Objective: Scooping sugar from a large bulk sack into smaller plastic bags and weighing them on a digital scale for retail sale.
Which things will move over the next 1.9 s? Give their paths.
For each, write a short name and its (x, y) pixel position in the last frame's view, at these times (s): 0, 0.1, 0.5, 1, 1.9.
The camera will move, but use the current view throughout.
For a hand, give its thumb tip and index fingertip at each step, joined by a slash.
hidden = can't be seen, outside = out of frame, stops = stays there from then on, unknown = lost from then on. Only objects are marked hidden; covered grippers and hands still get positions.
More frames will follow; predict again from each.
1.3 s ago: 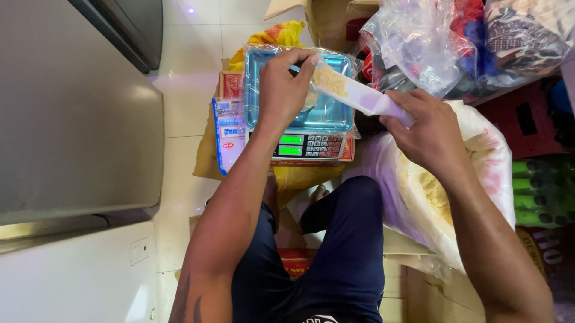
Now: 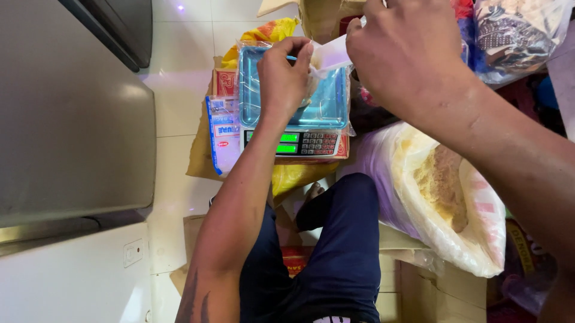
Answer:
white plastic scoop: (341, 50) (344, 49) (343, 55) (385, 54) (491, 110)
small clear plastic bag of sugar: (311, 79) (310, 80) (310, 83) (313, 80) (325, 81)
left hand: (309, 52)/(309, 46) (309, 51)/(308, 45) (310, 51)/(310, 44) (311, 48)/(310, 44) (320, 60)/(319, 49)
right hand: (372, 40)/(372, 31) (380, 38)/(379, 32) (375, 50)/(373, 40) (430, 69)/(428, 36) (504, 151)/(518, 127)

